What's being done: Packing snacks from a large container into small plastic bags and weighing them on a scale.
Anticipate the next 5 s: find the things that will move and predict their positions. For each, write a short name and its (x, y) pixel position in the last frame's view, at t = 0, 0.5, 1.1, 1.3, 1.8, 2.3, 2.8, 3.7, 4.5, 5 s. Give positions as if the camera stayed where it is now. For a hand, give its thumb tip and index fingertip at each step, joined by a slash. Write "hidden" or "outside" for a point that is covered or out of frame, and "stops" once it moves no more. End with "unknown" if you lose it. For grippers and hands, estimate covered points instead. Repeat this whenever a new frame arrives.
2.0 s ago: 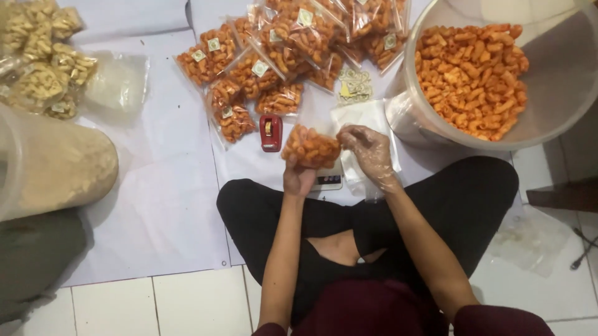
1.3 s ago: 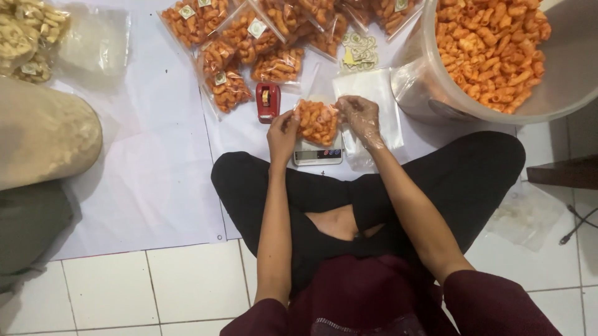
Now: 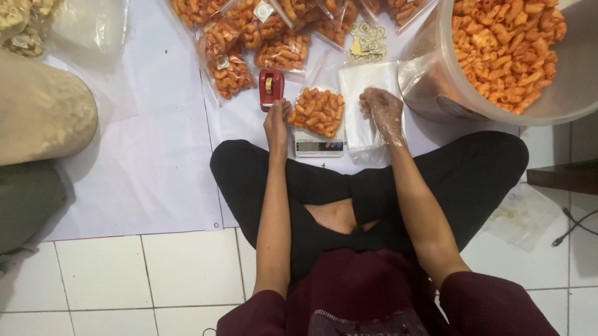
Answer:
clear bag of orange snacks: (318, 111) (321, 111) (299, 111) (294, 109) (295, 104) (296, 104) (295, 104) (302, 102) (291, 111) (293, 110)
small square paper label: hidden hidden hidden hidden hidden hidden (351, 51) (337, 75) (294, 115) hidden
left hand: (276, 100)/(285, 97) (296, 106)/(295, 104) (267, 107)/(288, 90) (263, 102)/(285, 92) (277, 104)/(293, 95) (281, 102)/(291, 94) (282, 97)/(291, 87) (312, 121)/(312, 95) (320, 130)/(317, 104) (320, 125)/(314, 100)
right hand: (366, 88)/(364, 91) (343, 88)/(346, 86) (317, 111)/(313, 106) (336, 95)/(335, 83) (364, 34)/(377, 24) (371, 32)/(378, 31) (347, 54)/(353, 52) (342, 77)/(350, 80) (299, 114)/(307, 111) (299, 121)/(307, 118)

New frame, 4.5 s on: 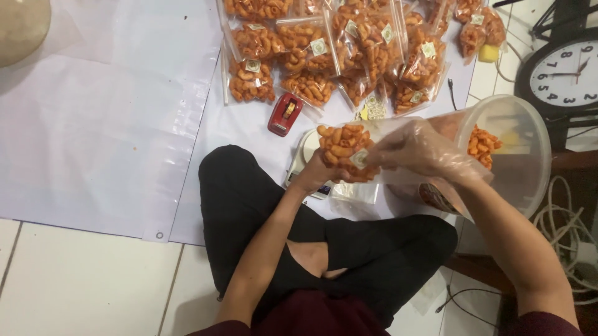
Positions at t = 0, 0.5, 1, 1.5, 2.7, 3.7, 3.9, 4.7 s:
clear bag of orange snacks: (348, 151) (347, 150) (336, 145) (364, 168) (376, 204) (381, 192) (384, 192) (399, 200)
small square paper label: (360, 159) hidden hidden hidden (374, 217) hidden hidden hidden
left hand: (358, 177)/(354, 151) (358, 172)/(351, 146) (336, 148)/(337, 130) (328, 162)/(338, 133) (376, 168)/(378, 170) (372, 177)/(372, 164) (377, 173)/(383, 151) (396, 180)/(401, 171)
right hand: (371, 161)/(372, 160) (362, 166)/(366, 165) (422, 160)/(423, 141) (401, 156)/(404, 161) (400, 179)/(396, 171) (403, 188)/(410, 182) (405, 186)/(415, 175) (418, 185)/(417, 182)

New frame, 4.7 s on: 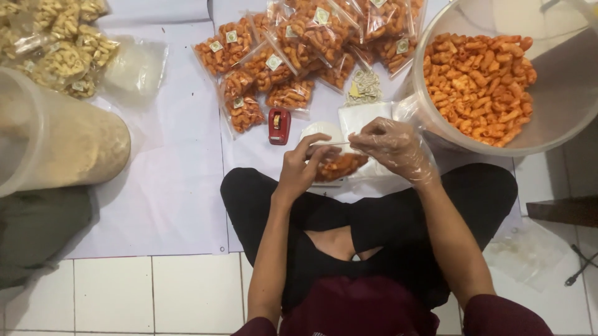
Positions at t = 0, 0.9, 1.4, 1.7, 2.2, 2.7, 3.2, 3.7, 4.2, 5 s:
clear bag of orange snacks: (340, 165) (339, 182) (340, 175) (339, 179) (343, 190) (343, 178) (350, 178) (347, 199) (349, 192) (350, 196)
left hand: (331, 148)/(334, 138) (338, 169)/(341, 161) (325, 161)/(333, 154) (326, 162)/(334, 153) (327, 169)/(336, 167) (334, 170)/(339, 164) (354, 178)/(348, 149) (340, 165)/(346, 164) (342, 168)/(346, 172) (343, 172)/(346, 173)
right hand: (352, 144)/(349, 142) (350, 156)/(345, 163) (365, 158)/(363, 153) (363, 148)/(364, 151) (362, 162)/(361, 165) (353, 156)/(347, 148) (348, 161)/(345, 154) (349, 178)/(349, 167) (349, 173)/(349, 165) (349, 185)/(345, 178)

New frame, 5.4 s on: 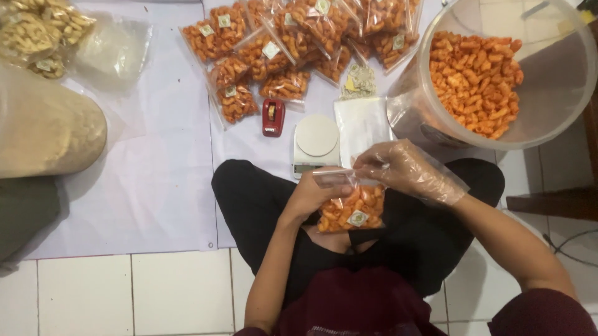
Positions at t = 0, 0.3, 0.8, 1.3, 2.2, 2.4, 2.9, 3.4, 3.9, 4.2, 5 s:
clear bag of orange snacks: (351, 204) (349, 209) (349, 195) (347, 211) (327, 189) (300, 173) (289, 165) (289, 165) (289, 165) (289, 165) (309, 167)
small square paper label: (358, 218) (351, 213) (352, 206) (355, 219) (333, 196) (303, 182) (284, 161) (284, 161) (284, 161) (284, 161) hidden
left hand: (354, 188)/(351, 167) (349, 181)/(349, 179) (347, 177)/(349, 173) (343, 185)/(344, 180) (317, 163)/(319, 160) (283, 149)/(283, 142) (272, 117)/(271, 124) (271, 124)/(271, 129) (269, 141)/(266, 145) (259, 138)/(257, 140) (303, 156)/(304, 161)
right hand: (354, 171)/(353, 161) (360, 177)/(356, 174) (353, 179)/(350, 169) (356, 186)/(362, 187) (321, 163)/(323, 160) (295, 153)/(296, 149) (282, 148)/(277, 137) (282, 148)/(278, 137) (284, 148)/(276, 132) (283, 145)/(276, 132) (303, 156)/(305, 153)

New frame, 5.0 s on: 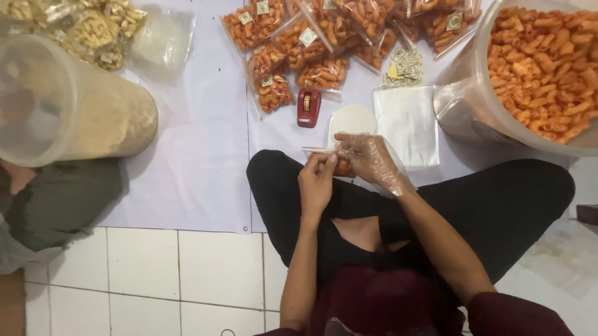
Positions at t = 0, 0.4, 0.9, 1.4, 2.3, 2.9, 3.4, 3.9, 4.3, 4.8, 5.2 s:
clear bag of orange snacks: (340, 164) (341, 162) (349, 166) (353, 162) (375, 158) (366, 153) (272, 48) (266, 44) (252, 39) stops
small square paper label: hidden hidden hidden hidden (382, 175) (371, 167) (276, 39) (267, 32) (250, 27) stops
left hand: (334, 154)/(335, 159) (340, 156)/(336, 172) (351, 162)/(349, 157) (347, 159)/(349, 154) (353, 161)/(350, 147) (339, 145)/(338, 145) (254, 62)/(259, 64) (268, 75)/(261, 78) (373, 160)/(372, 147) (395, 168)/(394, 167) (402, 155)/(398, 155)
right hand: (334, 154)/(336, 151) (341, 156)/(340, 154) (349, 164)/(350, 160) (358, 156)/(358, 158) (380, 177)/(373, 145) (377, 170)/(371, 136) (380, 143)/(381, 124) (390, 138)/(392, 122) (405, 138)/(409, 128) (414, 141)/(413, 129) (415, 167)/(415, 146)

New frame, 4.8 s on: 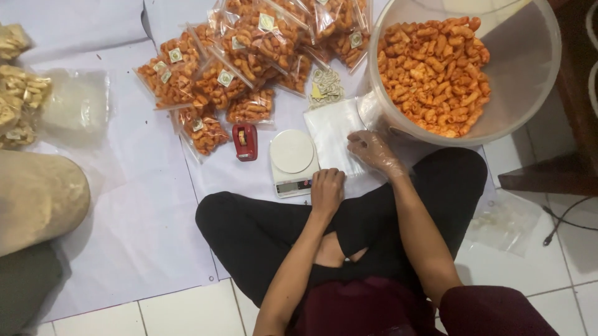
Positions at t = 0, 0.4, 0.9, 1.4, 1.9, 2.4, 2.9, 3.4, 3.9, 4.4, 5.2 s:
empty clear plastic bag: (335, 136) (335, 136) (335, 136) (335, 136) (335, 139) (338, 154) (294, 159) (318, 170) (338, 162) (332, 145) (311, 173)
left hand: (343, 177)/(343, 177) (343, 166)/(341, 167) (347, 171)/(354, 172) (363, 193)/(349, 176) (353, 185)/(347, 186) (337, 177)/(340, 181) (258, 167)/(267, 169) (267, 165)/(252, 162) (327, 175)/(319, 166) (319, 176)/(315, 178) (297, 166)/(311, 152)
right hand: (352, 149)/(350, 139) (360, 174)/(355, 154) (356, 157)/(357, 150) (355, 157)/(354, 152) (348, 169)/(348, 157) (363, 137)/(344, 155) (339, 168)/(330, 162) (339, 156)/(340, 154) (323, 170)/(333, 164) (343, 148)/(348, 147) (308, 173)/(318, 179)

